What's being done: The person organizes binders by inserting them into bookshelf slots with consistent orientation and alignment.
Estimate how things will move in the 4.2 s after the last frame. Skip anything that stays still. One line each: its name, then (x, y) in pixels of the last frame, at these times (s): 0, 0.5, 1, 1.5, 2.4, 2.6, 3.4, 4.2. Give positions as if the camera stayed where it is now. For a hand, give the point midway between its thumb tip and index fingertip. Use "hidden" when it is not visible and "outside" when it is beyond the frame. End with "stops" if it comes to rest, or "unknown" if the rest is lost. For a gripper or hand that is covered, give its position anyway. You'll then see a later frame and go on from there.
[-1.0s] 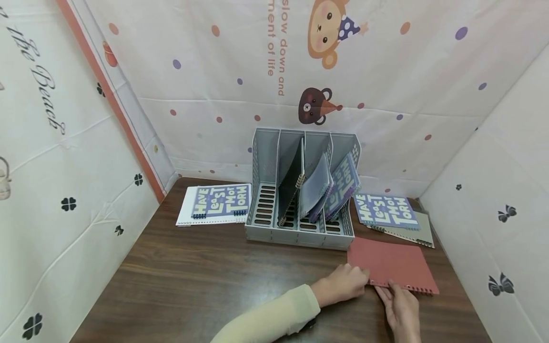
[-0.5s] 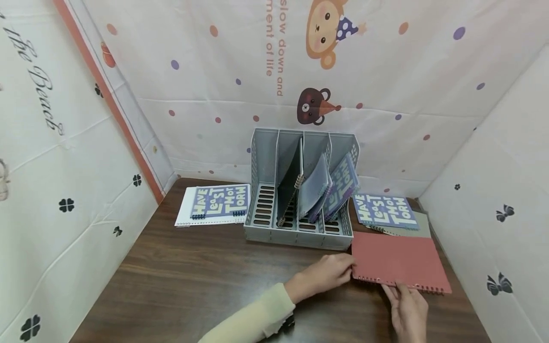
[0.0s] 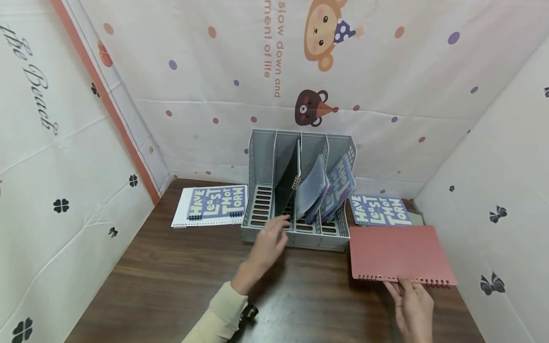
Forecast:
red spiral notebook: (399, 253) (402, 249) (397, 243) (376, 237) (334, 209) (327, 203) (303, 186) (290, 190)
left hand: (289, 230) (245, 215) stops
right hand: (406, 282) (405, 275) (399, 270) (381, 267) (337, 236) (328, 227) (299, 207) (284, 205)

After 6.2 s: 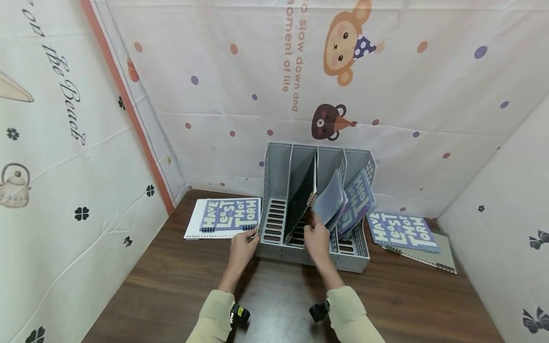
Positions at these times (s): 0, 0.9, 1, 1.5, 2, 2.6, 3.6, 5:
gray spiral notebook: (430, 255) (430, 255) (430, 255) (430, 255) (430, 255) (429, 250) (420, 273) (412, 286)
left hand: (260, 232) (281, 234) (301, 246) (380, 287) (404, 271) (408, 267) (401, 289) (384, 309)
right hand: (312, 218) (374, 271) (377, 278) (394, 302) (401, 308) (401, 307) (403, 307) (407, 296)

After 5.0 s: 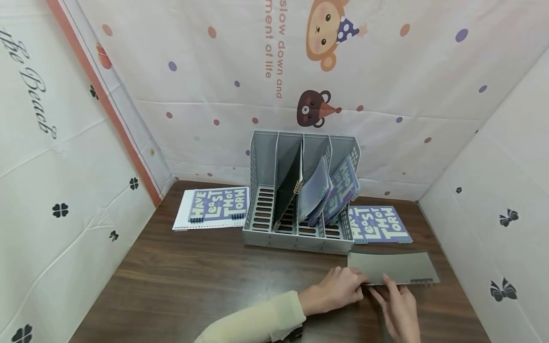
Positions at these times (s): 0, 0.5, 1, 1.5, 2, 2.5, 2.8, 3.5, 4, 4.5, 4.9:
gray spiral notebook: (392, 268) (391, 267) (395, 260) (402, 254) (395, 253) (388, 251) (372, 251) (335, 247) (307, 234) (283, 215) (279, 201)
left hand: (367, 290) (364, 294) (320, 260) (245, 223) stops
right hand: (388, 276) (388, 289) (393, 282) (402, 276) (403, 281) (397, 278) (377, 285) (341, 277) (316, 265) (296, 246) (287, 228)

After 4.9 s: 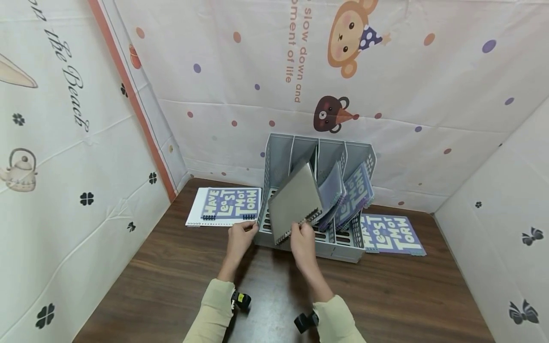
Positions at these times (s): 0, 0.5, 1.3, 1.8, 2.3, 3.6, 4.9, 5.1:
gray spiral notebook: (294, 203) (286, 186) (281, 179) (276, 184) stops
right hand: (299, 230) (287, 209) (280, 188) (278, 197) (277, 203) (273, 203) (320, 261) (336, 269)

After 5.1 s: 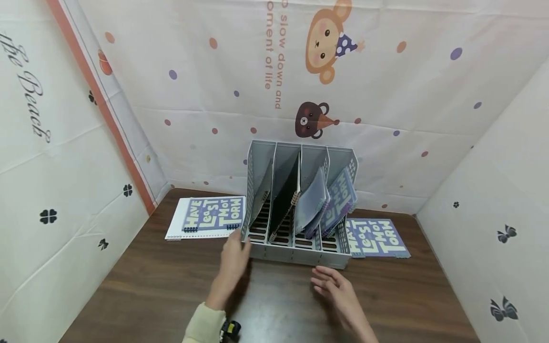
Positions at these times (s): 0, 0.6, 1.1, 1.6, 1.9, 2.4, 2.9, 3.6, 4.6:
purple lettered notebook: (375, 237) (375, 237) (375, 237) (375, 237) (377, 237) (380, 249) (386, 256) (390, 265) (402, 259)
left hand: (250, 236) (347, 292) (376, 282) (378, 269) (376, 266) (378, 277) (379, 280) (376, 291) (336, 256)
right hand: (323, 277) (371, 290) (377, 293) (379, 291) (391, 287) (401, 284) (409, 284) (409, 280) (418, 271)

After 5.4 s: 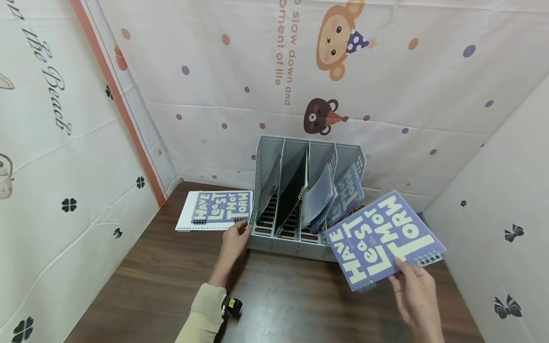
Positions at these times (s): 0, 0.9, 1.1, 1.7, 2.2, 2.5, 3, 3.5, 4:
purple lettered notebook: (384, 240) (317, 234) (304, 226) (288, 201) (279, 192) (276, 186) (270, 181) (267, 183) (268, 186)
right hand: (403, 257) (330, 250) (313, 241) (291, 220) (279, 205) (273, 197) (267, 196) (269, 196) (268, 204)

